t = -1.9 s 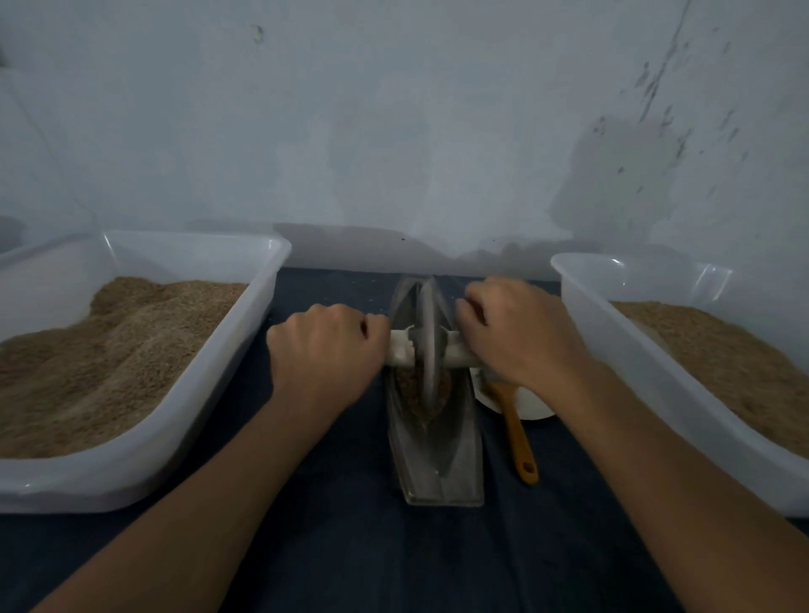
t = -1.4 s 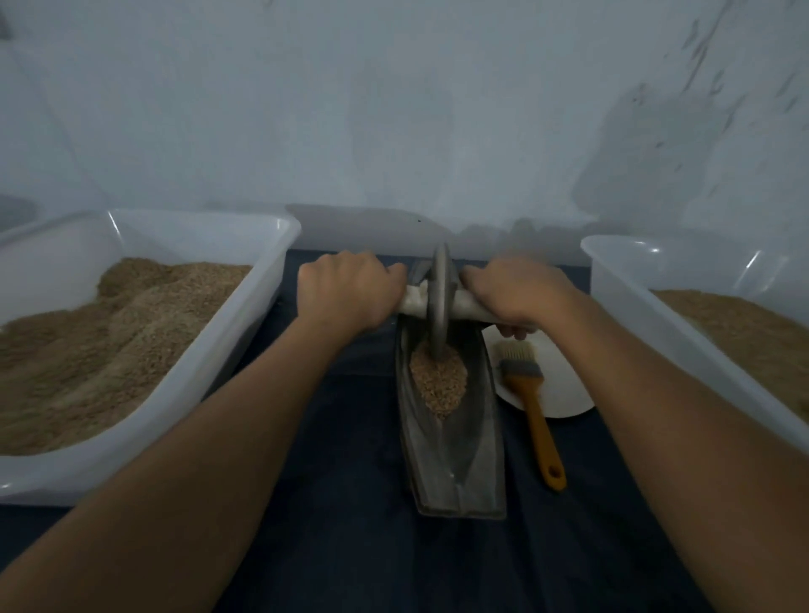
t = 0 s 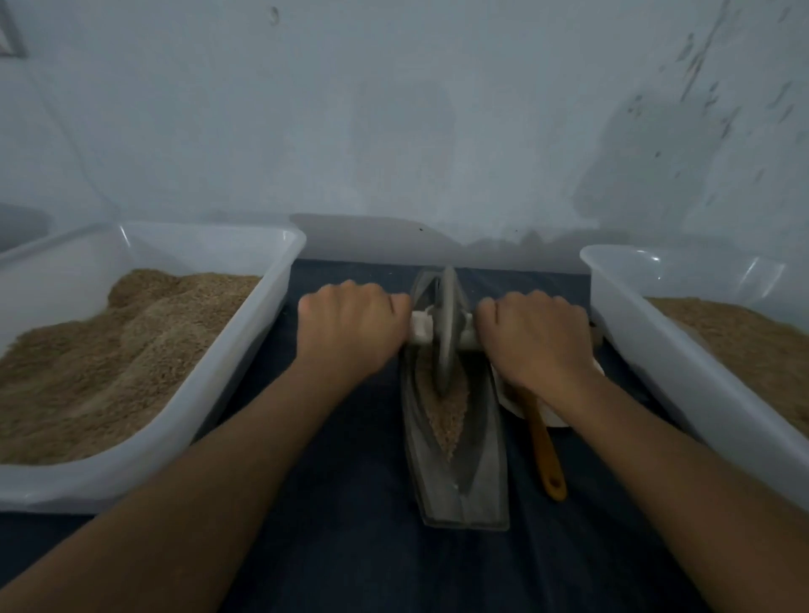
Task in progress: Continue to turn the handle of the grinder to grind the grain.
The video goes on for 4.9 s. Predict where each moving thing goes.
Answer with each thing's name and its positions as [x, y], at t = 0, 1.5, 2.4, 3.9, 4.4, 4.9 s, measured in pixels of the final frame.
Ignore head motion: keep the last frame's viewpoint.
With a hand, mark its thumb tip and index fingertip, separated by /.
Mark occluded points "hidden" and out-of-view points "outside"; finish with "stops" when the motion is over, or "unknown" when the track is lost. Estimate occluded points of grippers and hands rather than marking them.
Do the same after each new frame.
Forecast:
metal grinding wheel with handle bar: [447, 329] [449, 358] [448, 321] [449, 341] [455, 365] [441, 307]
left hand: [373, 312]/[373, 316] [389, 325]/[374, 287] [392, 291]/[382, 311] [398, 312]/[390, 325] [402, 331]/[385, 290] [397, 273]/[379, 306]
right hand: [500, 295]/[510, 334] [494, 319]/[495, 361] [490, 286]/[496, 331] [490, 305]/[490, 356] [504, 333]/[497, 328] [488, 284]/[489, 305]

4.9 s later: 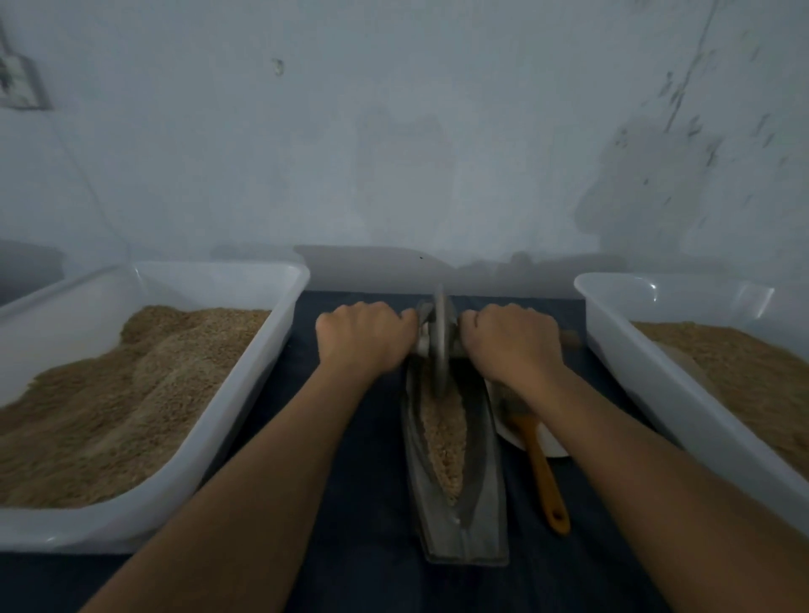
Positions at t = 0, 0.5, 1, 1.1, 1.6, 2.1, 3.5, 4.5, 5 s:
metal grinding wheel with handle bar: [441, 339] [449, 392] [449, 385] [452, 404] [452, 344] [452, 385] [455, 400] [447, 375] [447, 394]
left hand: [398, 307]/[381, 338] [397, 357]/[394, 331] [393, 357]/[386, 358] [395, 374]/[386, 351] [396, 318]/[389, 336] [400, 347]/[388, 366] [399, 375]/[382, 353] [404, 348]/[395, 350] [396, 366]/[390, 358]
right hand: [485, 316]/[487, 337] [488, 357]/[485, 351] [489, 348]/[482, 338] [494, 368]/[485, 345] [487, 324]/[480, 362] [495, 359]/[496, 337] [501, 371]/[499, 339] [484, 342]/[481, 330] [489, 365]/[487, 336]

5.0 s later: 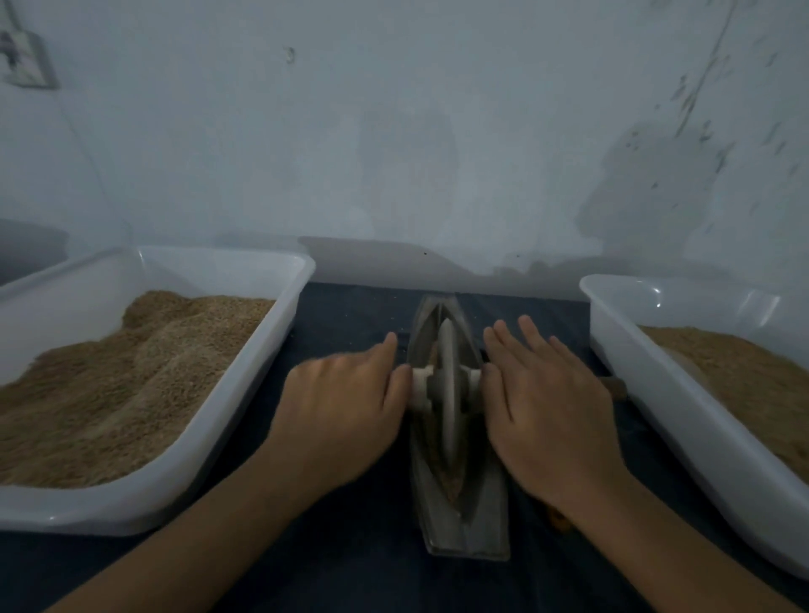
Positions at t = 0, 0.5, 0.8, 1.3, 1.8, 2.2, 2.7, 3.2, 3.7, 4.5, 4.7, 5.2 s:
metal grinding wheel with handle bar: [450, 389] [446, 340] [455, 385] [446, 343] [464, 384] [443, 352] [450, 349] [452, 396] [442, 339] [445, 340] [456, 393] [457, 336]
left hand: [400, 360]/[393, 352] [394, 308]/[390, 323] [406, 360]/[397, 360] [400, 313]/[390, 337] [411, 344]/[404, 335] [399, 326]/[386, 350] [402, 324]/[394, 337] [400, 368]/[393, 344] [393, 322]/[385, 333] [402, 305]/[401, 270] [405, 361]/[400, 320] [419, 298]/[409, 278]
right hand: [494, 362]/[491, 333] [477, 309]/[479, 327] [494, 361]/[491, 329] [480, 314]/[480, 325] [501, 363]/[494, 332] [479, 314]/[479, 333] [488, 321]/[480, 343] [497, 368]/[492, 335] [481, 307]/[486, 343] [480, 310]/[481, 331] [494, 366]/[487, 330] [489, 308]/[491, 342]

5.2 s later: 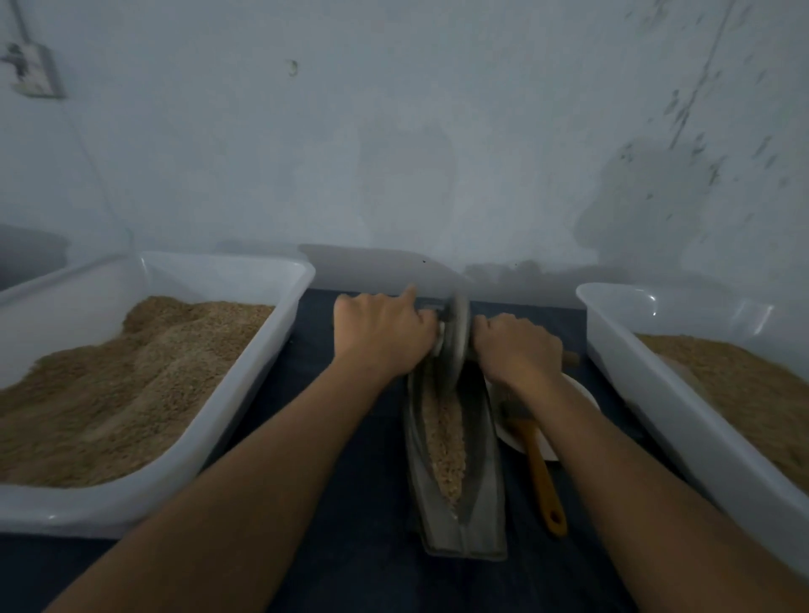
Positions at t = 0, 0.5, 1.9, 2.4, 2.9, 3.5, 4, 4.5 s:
metal grinding wheel with handle bar: [455, 341] [448, 379] [444, 408] [450, 357] [452, 362] [454, 401] [444, 360] [451, 362]
left hand: [417, 303]/[407, 284] [411, 349]/[405, 315] [391, 390]/[383, 351] [412, 332]/[391, 354] [422, 325]/[408, 296] [417, 377]/[397, 326] [411, 333]/[396, 320] [419, 330]/[404, 317]
right hand: [487, 314]/[488, 348] [483, 348]/[474, 338] [488, 384]/[492, 339] [484, 329]/[484, 366] [486, 332]/[486, 368] [489, 384]/[488, 346] [475, 331]/[488, 373] [479, 326]/[493, 374]

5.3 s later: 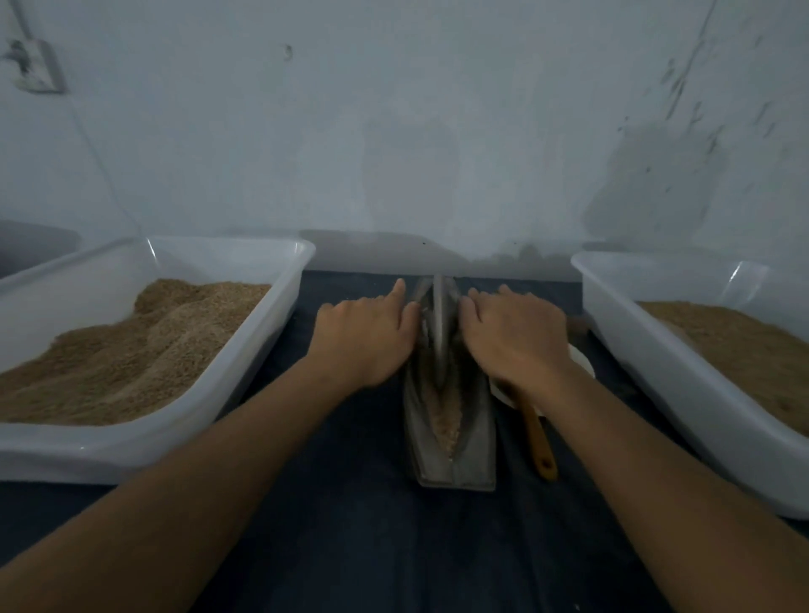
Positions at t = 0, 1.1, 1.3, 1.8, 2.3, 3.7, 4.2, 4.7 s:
metal grinding wheel with handle bar: [440, 329] [446, 322] [445, 354] [443, 315] [442, 355] [436, 320] [454, 343] [452, 325]
left hand: [412, 302]/[399, 279] [410, 289]/[399, 269] [413, 333]/[407, 287] [411, 285]/[403, 287] [411, 334]/[405, 288] [403, 300]/[393, 317] [415, 314]/[402, 290] [413, 291]/[398, 320]
right hand: [469, 294]/[473, 314] [475, 284]/[488, 325] [482, 318]/[479, 315] [476, 283]/[484, 317] [476, 324]/[479, 303] [460, 285]/[473, 317] [485, 315]/[475, 326] [484, 297]/[478, 322]

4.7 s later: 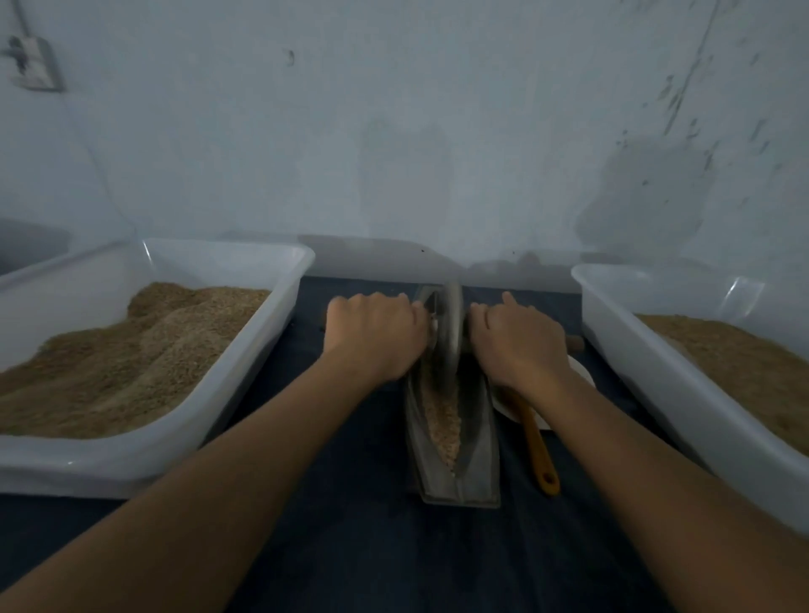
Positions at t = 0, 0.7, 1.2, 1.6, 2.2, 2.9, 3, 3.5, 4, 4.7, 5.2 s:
metal grinding wheel with handle bar: [453, 335] [445, 324] [450, 360] [449, 343] [451, 370] [440, 318] [437, 327] [454, 370] [440, 324] [447, 353] [438, 342]
left hand: [414, 301]/[398, 329] [403, 297]/[391, 322] [406, 338]/[393, 309] [408, 311]/[395, 330] [409, 344]/[399, 314] [410, 298]/[393, 318] [406, 309]/[390, 326] [418, 343]/[410, 308] [405, 300]/[392, 319] [409, 322]/[400, 325] [413, 306]/[374, 358]
right hand: [485, 308]/[478, 333] [469, 291]/[481, 331] [482, 331]/[468, 310] [477, 316]/[472, 312] [482, 346]/[478, 320] [464, 289]/[480, 327] [467, 298]/[479, 336] [484, 358]/[480, 330] [467, 296]/[480, 336] [472, 329]/[469, 308] [562, 332]/[536, 313]

